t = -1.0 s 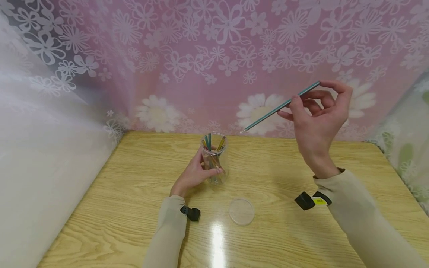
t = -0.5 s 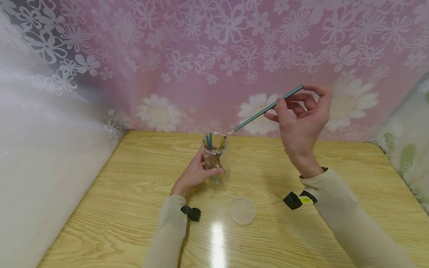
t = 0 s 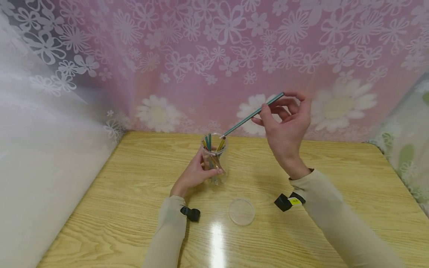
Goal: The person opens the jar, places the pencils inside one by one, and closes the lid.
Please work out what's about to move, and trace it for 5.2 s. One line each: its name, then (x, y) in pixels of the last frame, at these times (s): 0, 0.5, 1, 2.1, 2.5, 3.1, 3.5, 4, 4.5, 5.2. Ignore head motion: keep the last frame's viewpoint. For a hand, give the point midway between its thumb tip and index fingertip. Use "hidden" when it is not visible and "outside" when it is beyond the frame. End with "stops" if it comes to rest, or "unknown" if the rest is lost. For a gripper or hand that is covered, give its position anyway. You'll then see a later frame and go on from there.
green pencil: (252, 115) (239, 121) (227, 132) (217, 149) (218, 153) hidden hidden hidden hidden hidden
right hand: (276, 100) (256, 107) (241, 118) (227, 134) (227, 136) (232, 138) (240, 148) (246, 166) (245, 190) (247, 216)

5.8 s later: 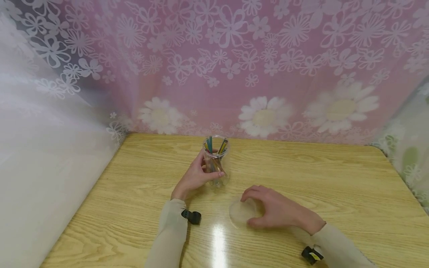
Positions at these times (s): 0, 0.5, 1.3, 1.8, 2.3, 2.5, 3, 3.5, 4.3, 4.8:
round translucent plastic lid: (243, 212) (248, 188) (249, 162) (241, 152) (227, 144) (220, 143) (217, 145) stops
right hand: (249, 211) (254, 192) (256, 167) (249, 157) (235, 149) (231, 148) (225, 149) (224, 151) (226, 149) (227, 147)

